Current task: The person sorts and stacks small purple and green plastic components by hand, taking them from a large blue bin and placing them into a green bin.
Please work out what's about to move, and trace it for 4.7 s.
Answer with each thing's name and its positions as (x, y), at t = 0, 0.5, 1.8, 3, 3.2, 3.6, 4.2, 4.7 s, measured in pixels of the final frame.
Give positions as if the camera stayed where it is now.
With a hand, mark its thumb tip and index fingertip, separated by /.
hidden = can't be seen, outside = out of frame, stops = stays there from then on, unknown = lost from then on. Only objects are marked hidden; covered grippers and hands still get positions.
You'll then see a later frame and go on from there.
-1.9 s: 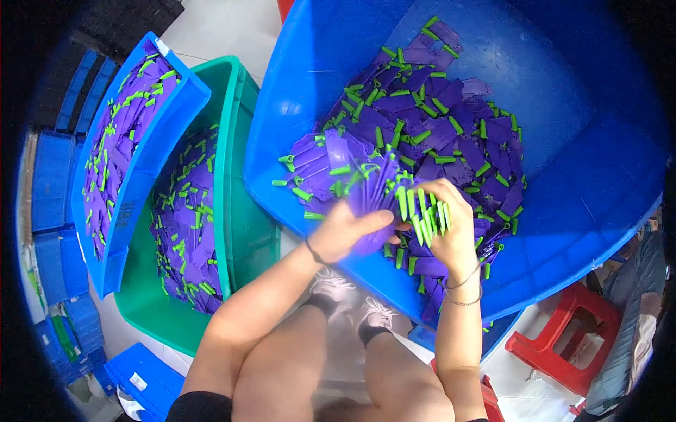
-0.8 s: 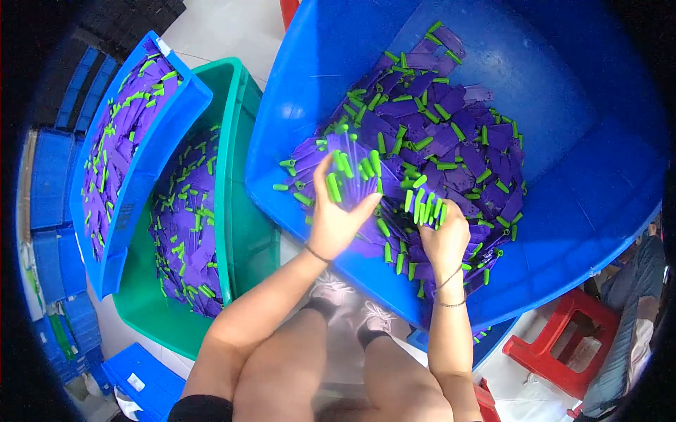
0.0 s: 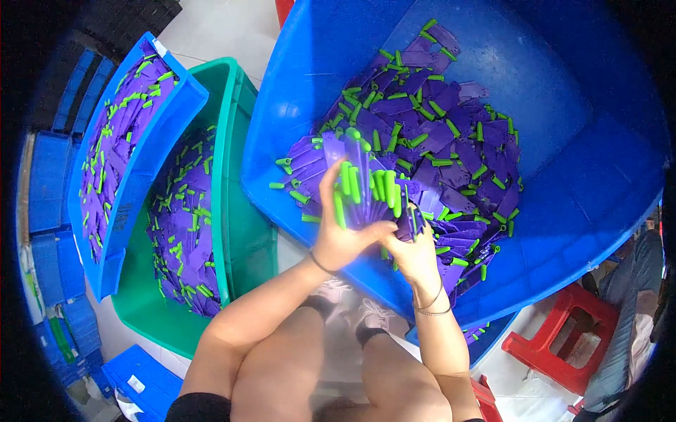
stack of purple and green plastic tags: (364, 192) (350, 181) (173, 228) hidden hidden hidden hidden hidden
small bunch of purple and green plastic tags: (412, 219) (400, 202) (528, 327) hidden hidden hidden hidden hidden
stack of purple and green plastic tags: hidden hidden hidden (401, 196) (354, 210) (385, 205) (377, 204) (370, 203)
left hand: (391, 221)/(340, 159) (378, 205)/(328, 145) (184, 242)/(156, 215) (200, 242)/(181, 221) (325, 226)/(328, 199) (408, 220)/(384, 202) (310, 183)/(299, 171) (374, 211)/(375, 198)
right hand: (373, 229)/(387, 216) (396, 208)/(408, 199) (519, 321)/(513, 320) (404, 216)/(402, 208) (377, 231)/(380, 210) (402, 203)/(375, 206) (401, 209)/(391, 220) (391, 218)/(396, 209)

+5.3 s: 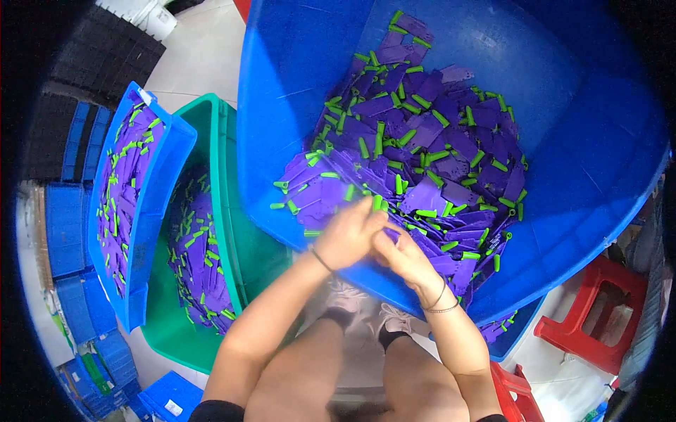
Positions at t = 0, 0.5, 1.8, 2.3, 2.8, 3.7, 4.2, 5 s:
stack of purple and green plastic tags: (374, 208) (338, 175) (448, 195) (425, 213) (431, 185) (417, 208) (392, 196) (357, 198)
small bunch of purple and green plastic tags: (392, 234) (434, 211) (469, 210) (510, 213) (456, 207) (445, 208) (419, 215) (407, 217)
left hand: (385, 214)/(368, 208) (358, 180)/(344, 163) (463, 218)/(457, 187) (417, 204)/(435, 201) (446, 202)/(435, 169) (405, 214)/(427, 188) (413, 209)/(393, 169) (382, 212)/(370, 188)
right hand: (378, 229)/(370, 228) (419, 203)/(402, 202) (456, 203)/(441, 196) (497, 202)/(482, 212) (433, 214)/(427, 209) (430, 219)/(432, 227) (395, 226)/(397, 238) (384, 224)/(394, 210)

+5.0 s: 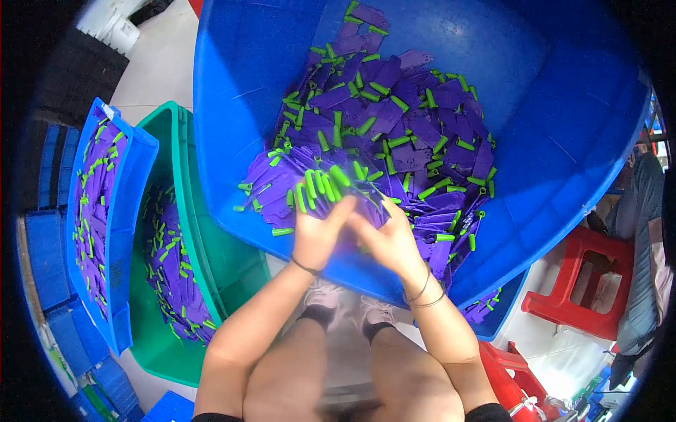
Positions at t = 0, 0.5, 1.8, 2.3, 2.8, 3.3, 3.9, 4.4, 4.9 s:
stack of purple and green plastic tags: (321, 192) (278, 193) (351, 208) (299, 187) (303, 189) (332, 188) (318, 210) (345, 203) (372, 227)
small bunch of purple and green plastic tags: (374, 206) (375, 175) (391, 224) (387, 217) (371, 203) (402, 228) (373, 214) (452, 221) (408, 242)
left hand: (348, 203)/(334, 180) (302, 205)/(288, 179) (369, 237)/(343, 183) (332, 201)/(284, 152) (340, 203)/(308, 162) (357, 216)/(324, 165) (354, 225)/(307, 175) (365, 234)/(341, 180) (384, 251)/(364, 192)
right hand: (351, 215)/(360, 200) (381, 186)/(384, 169) (368, 247)/(378, 223) (394, 220)/(399, 206) (350, 207)/(348, 214) (400, 235)/(407, 219) (361, 207)/(357, 224) (411, 236)/(414, 230) (378, 255)/(379, 246)

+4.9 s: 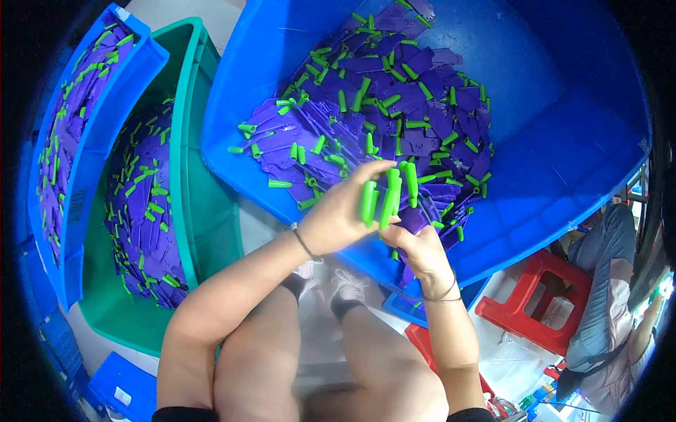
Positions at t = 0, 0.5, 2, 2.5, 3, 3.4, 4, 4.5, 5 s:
stack of purple and green plastic tags: (388, 196) (351, 158) (358, 174) (357, 173) (366, 180) (345, 160) (345, 161) (366, 174) (348, 167)
small bunch of purple and green plastic tags: (415, 219) (404, 244) (405, 190) (405, 208) (404, 209) (405, 229) (427, 217) (417, 209) (427, 192)
left hand: (394, 223)/(387, 160) (373, 187)/(345, 126) (375, 196)/(342, 140) (376, 199)/(349, 151) (384, 212)/(362, 151) (369, 180)/(365, 169) (377, 200)/(370, 158) (385, 207)/(360, 132) (374, 198)/(363, 161)
right hand: (384, 226)/(383, 218) (407, 239)/(409, 225) (371, 199)/(368, 192) (369, 219)/(379, 196) (373, 230)/(388, 201) (400, 236)/(415, 214) (386, 217)/(398, 192) (414, 221)/(425, 200) (383, 191)/(395, 180)

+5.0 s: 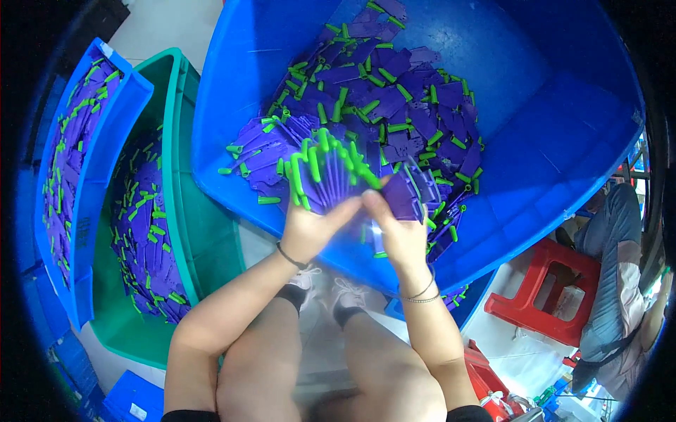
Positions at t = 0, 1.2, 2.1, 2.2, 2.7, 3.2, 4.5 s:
stack of purple and green plastic tags: (327, 177) (337, 187) (340, 192) (337, 193) (253, 209) (140, 244) hidden
small bunch of purple and green plastic tags: (409, 194) (420, 228) (403, 210) (395, 210) (487, 294) hidden hidden
left hand: (357, 205)/(342, 170) (361, 223)/(318, 162) (364, 231)/(327, 179) (361, 230)/(320, 176) (285, 243)/(267, 194) (148, 256)/(118, 240) (326, 171)/(329, 158)
right hand: (363, 197)/(375, 185) (412, 248)/(434, 228) (371, 220)/(376, 208) (364, 224)/(370, 212) (455, 287)/(461, 279) (465, 285)/(486, 265) (449, 184)/(480, 181)

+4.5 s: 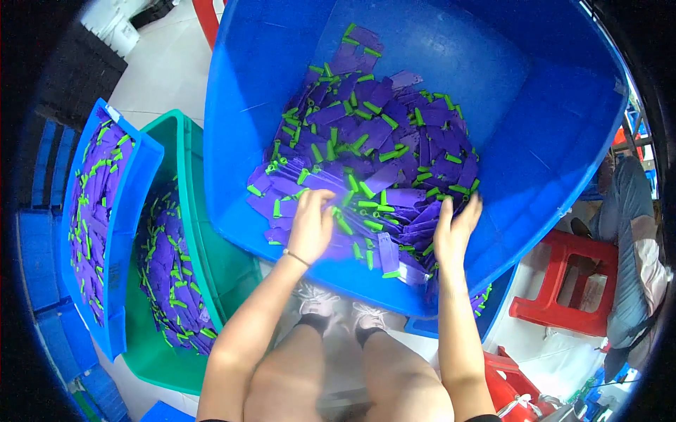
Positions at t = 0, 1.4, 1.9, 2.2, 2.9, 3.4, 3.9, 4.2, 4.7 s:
stack of purple and green plastic tags: hidden (302, 203) (308, 212) (359, 231) (339, 215) (366, 234) (370, 252) (362, 244) (341, 228)
small bunch of purple and green plastic tags: hidden hidden hidden hidden (400, 231) (393, 243) (410, 243) (404, 248) (405, 217)
left hand: (329, 207)/(330, 195) (285, 180)/(307, 182) (289, 198)/(320, 203) (377, 247)/(362, 220) (358, 226)/(354, 204) (387, 243)/(376, 217) (368, 268)/(377, 243) (361, 247)/(365, 231) (360, 235)/(342, 209)
right hand: (446, 201)/(477, 193) (401, 157)/(416, 147) (381, 215)/(384, 190) (374, 229)/(356, 218) (388, 221)/(371, 214) (383, 236)/(365, 226) (408, 244)/(395, 249) (392, 249)/(386, 246) (401, 222)/(405, 215)

